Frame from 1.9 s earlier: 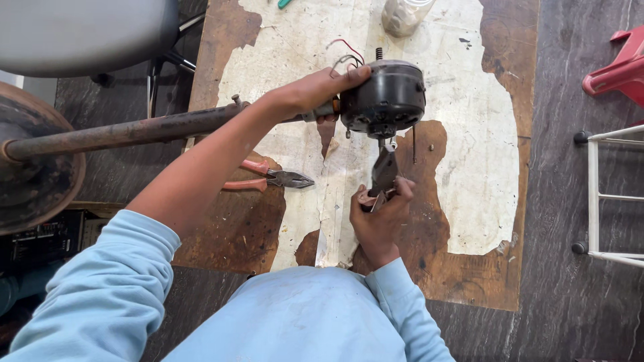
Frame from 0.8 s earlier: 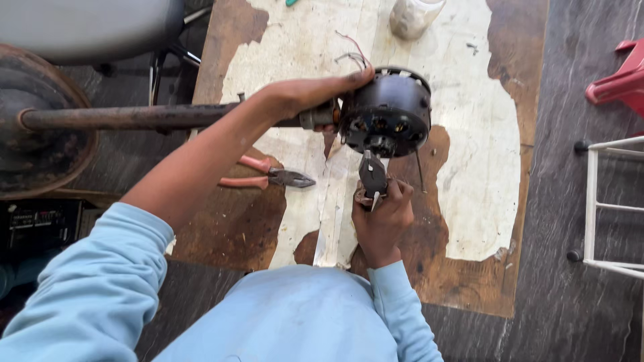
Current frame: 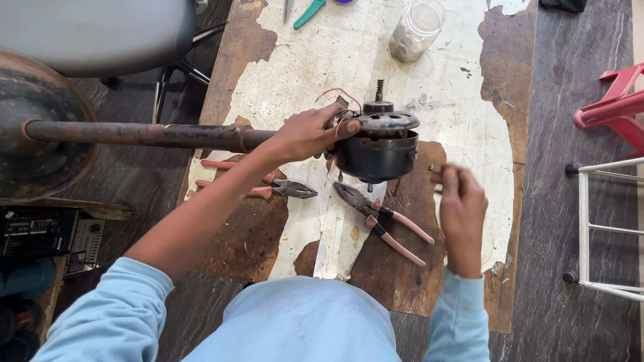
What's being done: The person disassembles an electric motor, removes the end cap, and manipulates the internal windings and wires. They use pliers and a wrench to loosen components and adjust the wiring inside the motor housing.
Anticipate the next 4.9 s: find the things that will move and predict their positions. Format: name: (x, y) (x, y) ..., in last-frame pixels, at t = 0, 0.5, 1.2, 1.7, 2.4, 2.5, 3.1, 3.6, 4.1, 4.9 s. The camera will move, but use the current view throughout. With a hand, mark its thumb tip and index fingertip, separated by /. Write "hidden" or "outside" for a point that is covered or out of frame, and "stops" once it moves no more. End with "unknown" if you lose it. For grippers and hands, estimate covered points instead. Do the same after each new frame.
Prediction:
black fan motor on its pole stand: (376, 156) (369, 169) (389, 206) (391, 211) (389, 213) (390, 212) (426, 198) (421, 207) (424, 210) (421, 214)
round vented motor end cap: (382, 121) (372, 130) (390, 166) (388, 168) (388, 169) (388, 167) (428, 182) stops
left hand: (354, 130)/(342, 119) (349, 149)/(339, 117) (370, 203)/(349, 150) (370, 217)/(344, 145) (371, 217)/(353, 135) (370, 218)/(353, 135) (415, 227)/(391, 157) (398, 212)/(395, 150) (413, 222)/(399, 152) (403, 204)/(395, 153)
right hand: (447, 170)/(439, 167) (397, 154)/(397, 118) (422, 196)/(409, 138) (418, 204)/(412, 134) (419, 203)/(411, 135) (419, 202)/(412, 136) (453, 186)/(443, 145) (429, 219)/(446, 145) (431, 219)/(452, 148) (450, 188)/(445, 150)

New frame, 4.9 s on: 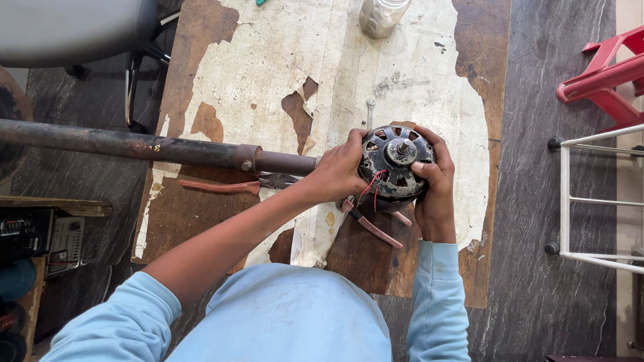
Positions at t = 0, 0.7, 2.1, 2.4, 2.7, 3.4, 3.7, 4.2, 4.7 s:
black fan motor on its pole stand: (392, 195) (390, 213) (390, 213) (390, 216) (389, 212) (386, 225) (384, 223) (382, 229) (381, 233)
round vented motor end cap: (399, 159) (396, 178) (397, 175) (397, 178) (397, 173) (396, 184) (396, 181) (395, 187) (394, 189)
left hand: (375, 186)/(366, 134) (376, 192)/(366, 153) (377, 183)/(361, 151) (384, 183)/(361, 156) (383, 177)/(360, 154) (370, 199)/(364, 158) (367, 194)/(364, 155) (369, 196)/(354, 172) (368, 190)/(355, 169)
right hand: (418, 168)/(415, 128) (400, 222)/(416, 147) (397, 186)/(414, 149) (395, 227)/(413, 150) (397, 218)/(419, 143) (396, 217)/(421, 158) (401, 187)/(423, 164) (400, 195)/(394, 187) (404, 195)/(397, 186)

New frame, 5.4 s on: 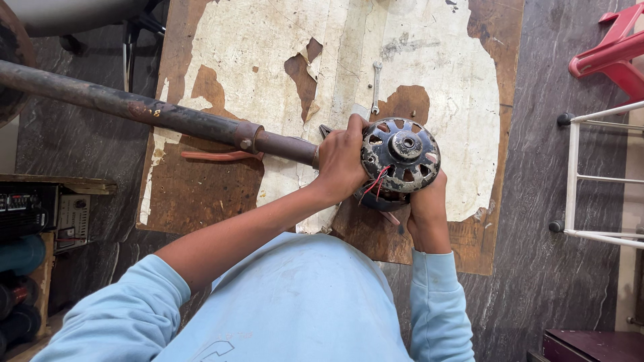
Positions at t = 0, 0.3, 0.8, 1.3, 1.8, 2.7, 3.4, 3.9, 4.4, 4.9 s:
black fan motor on its pole stand: (385, 199) (386, 201) (391, 199) (397, 184) (395, 177) (399, 172) (391, 147) stops
round vented motor end cap: (401, 153) (401, 156) (401, 153) (413, 143) (413, 135) (414, 129) (355, 76) (353, 75) (346, 104) (336, 101)
left hand: (385, 157)/(363, 131) (383, 156)/(363, 130) (364, 195)/(383, 95) (382, 181)/(442, 112) (392, 173)/(442, 114) (394, 167)/(446, 116) (380, 110)/(356, 49) (363, 95)/(356, 62) (355, 79)/(355, 76) (323, 81)/(329, 62)
right hand: (407, 160)/(403, 150) (407, 161)/(403, 150) (428, 151)/(410, 144) (430, 131)/(414, 123) (424, 122)/(416, 111) (402, 147)/(404, 129) (394, 142)/(394, 125) stops

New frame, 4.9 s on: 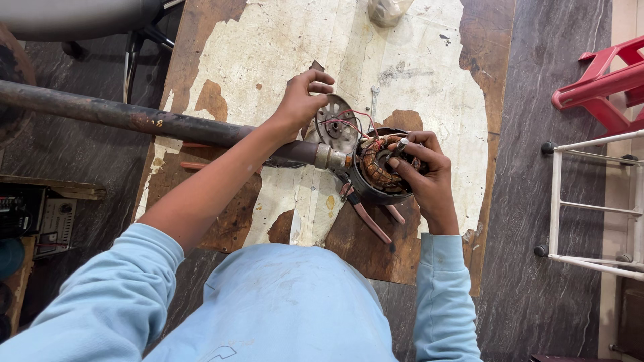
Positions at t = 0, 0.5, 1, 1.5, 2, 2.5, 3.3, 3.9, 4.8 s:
black fan motor on its pole stand: (386, 165) (387, 167) (388, 169) (385, 182) stops
round vented motor end cap: (335, 121) (318, 97) (313, 96) stops
left hand: (324, 101)/(330, 84) (305, 81)/(310, 78) (380, 132)/(389, 124) (403, 150)/(407, 154) (406, 152)/(404, 149) (403, 150)/(402, 148) (402, 148)/(402, 144) (400, 145)/(402, 143) (374, 135)/(369, 145)
right hand: (390, 164)/(392, 147) (390, 167)/(390, 149) (388, 171)/(393, 149) (414, 189)/(421, 158) (416, 188)/(417, 164) (409, 165)/(417, 152) (416, 163)/(413, 162) (414, 154)/(411, 150) (409, 156)/(410, 152)

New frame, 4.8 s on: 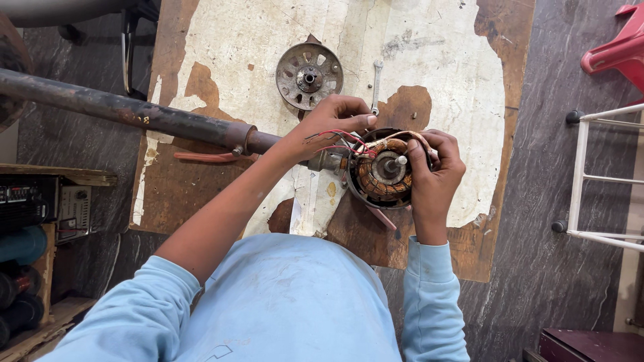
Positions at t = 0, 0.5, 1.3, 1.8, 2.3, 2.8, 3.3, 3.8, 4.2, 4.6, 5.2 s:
left hand: (374, 119)/(369, 129) (377, 138)/(359, 144) (371, 137)/(365, 148) (364, 146)/(366, 149) (370, 142)/(356, 148) (369, 141)/(359, 148) (357, 149)/(353, 145) (358, 152)/(349, 150) (358, 163)/(344, 159) (356, 158)/(358, 143) (362, 155)/(386, 142)
right hand: (413, 142)/(414, 137) (415, 139)/(416, 141) (420, 141)/(419, 145) (420, 141)/(417, 136) (410, 142)/(416, 129) (433, 138)/(414, 136) (403, 155)/(408, 144) (408, 158)/(410, 147) (411, 167)/(410, 154) stops

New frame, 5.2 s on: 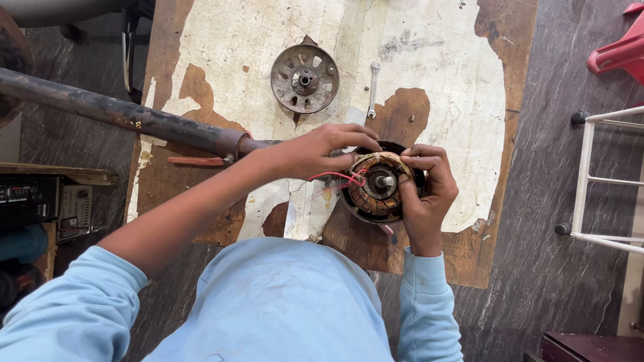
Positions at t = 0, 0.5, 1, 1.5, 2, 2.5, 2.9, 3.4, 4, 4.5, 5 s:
left hand: (356, 160)/(380, 147) (357, 162)/(386, 154) (354, 167)/(381, 161) (353, 170)/(382, 153) (355, 174)/(379, 156) (364, 177)/(378, 157) (364, 179)/(378, 159) (361, 181)/(378, 160) (371, 181)/(396, 157) stops
right hand: (404, 176)/(404, 163) (428, 165)/(417, 159) (431, 160)/(407, 153) (429, 162)/(415, 147) (423, 179)/(421, 161) (427, 183)/(435, 168) (421, 189)/(415, 173) (415, 204)/(422, 174) (411, 201)/(414, 174) (414, 198)/(416, 177) (420, 196)/(420, 183)

